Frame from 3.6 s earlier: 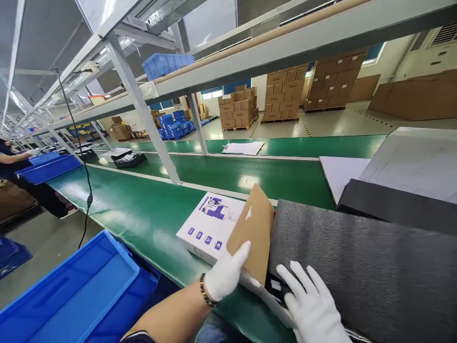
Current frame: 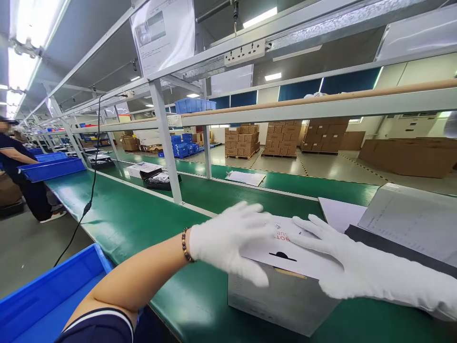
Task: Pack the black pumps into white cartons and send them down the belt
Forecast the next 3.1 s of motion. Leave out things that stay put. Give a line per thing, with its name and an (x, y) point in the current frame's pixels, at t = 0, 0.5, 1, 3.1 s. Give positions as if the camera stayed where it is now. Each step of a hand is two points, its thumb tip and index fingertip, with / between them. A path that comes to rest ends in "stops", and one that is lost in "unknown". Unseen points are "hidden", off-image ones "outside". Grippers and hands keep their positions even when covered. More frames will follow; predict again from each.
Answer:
white printed pump carton: (282, 281) (284, 276) (279, 276) outside
left hand: (266, 299)/(279, 250) (265, 263)/(276, 225) (278, 263)/(279, 231) (300, 277)/(310, 288)

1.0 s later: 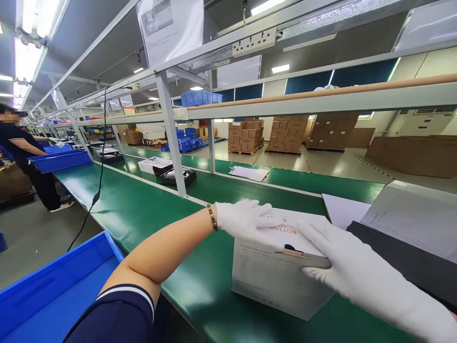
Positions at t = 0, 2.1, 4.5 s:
white printed pump carton: (282, 265) outside hidden
black plastic pump tray: (176, 177) (176, 177) (281, 261)
left hand: (282, 252)/(284, 224) (302, 267)/(311, 278) (264, 290)/(261, 286)
right hand: (313, 259)/(285, 225) outside (330, 292)/(334, 268)

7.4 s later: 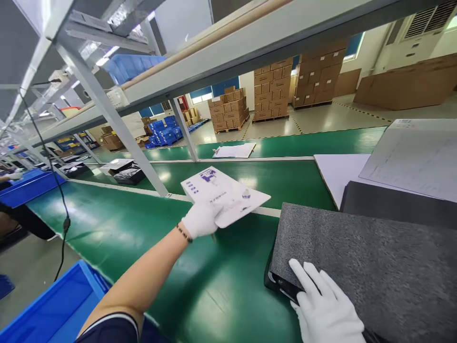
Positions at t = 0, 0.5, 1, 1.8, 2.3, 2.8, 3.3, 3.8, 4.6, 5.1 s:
white printed pump carton: (220, 194) (197, 261) (197, 269) (259, 284) (258, 266) (257, 243) (260, 245) (251, 249) (256, 242) (253, 236)
black plastic pump tray: (276, 279) (271, 323) outside (270, 279) (237, 214) (237, 214) (237, 214) hidden hidden hidden
dark grey foam sheet: (368, 267) (361, 317) (340, 307) hidden hidden hidden hidden hidden hidden hidden
left hand: (227, 213)/(238, 196) (224, 286)/(234, 265) (260, 310)/(256, 268) (198, 237)/(207, 238) unknown
right hand: (299, 291)/(292, 295) outside (277, 291)/(272, 259) unknown

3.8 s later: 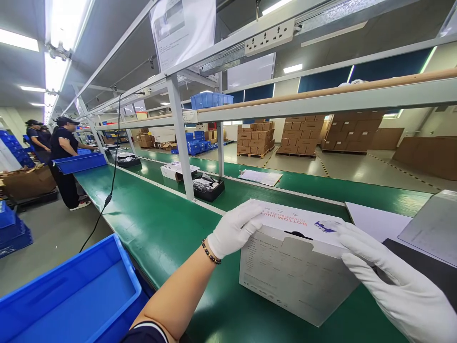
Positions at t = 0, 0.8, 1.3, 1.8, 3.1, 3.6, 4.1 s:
white printed pump carton: (294, 262) (298, 258) (293, 253) (292, 257) hidden (404, 313) hidden
black plastic pump tray: (206, 188) (206, 188) (206, 188) (206, 188) (206, 188) (206, 188) (306, 215)
left hand: (261, 222)/(270, 213) (263, 220)/(269, 213) (260, 218)/(261, 199) (283, 215)/(281, 211) unknown
right hand: (339, 252)/(329, 231) (337, 250)/(324, 232) (335, 261)/(324, 240) (304, 244)/(289, 231) unknown

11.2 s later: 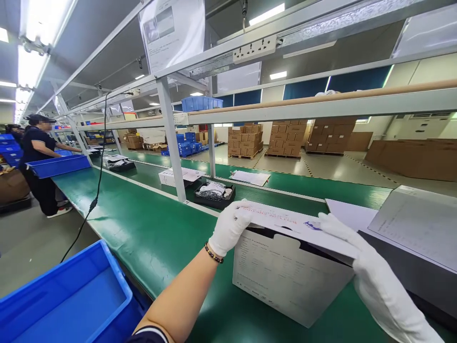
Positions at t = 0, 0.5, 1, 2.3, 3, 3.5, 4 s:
white printed pump carton: (291, 264) (290, 263) (282, 256) (214, 234) hidden hidden hidden
black plastic pump tray: (214, 194) (214, 194) (214, 194) (214, 194) (307, 211) (328, 217) (335, 278)
left hand: (256, 214)/(251, 205) (256, 225)/(257, 214) (250, 220)/(258, 208) (192, 221)/(193, 219) (294, 236)/(291, 230) (295, 239)/(291, 238) (317, 329)/(310, 310)
right hand: (347, 246)/(320, 224) (324, 251)/(314, 235) (294, 248)/(288, 232) unknown

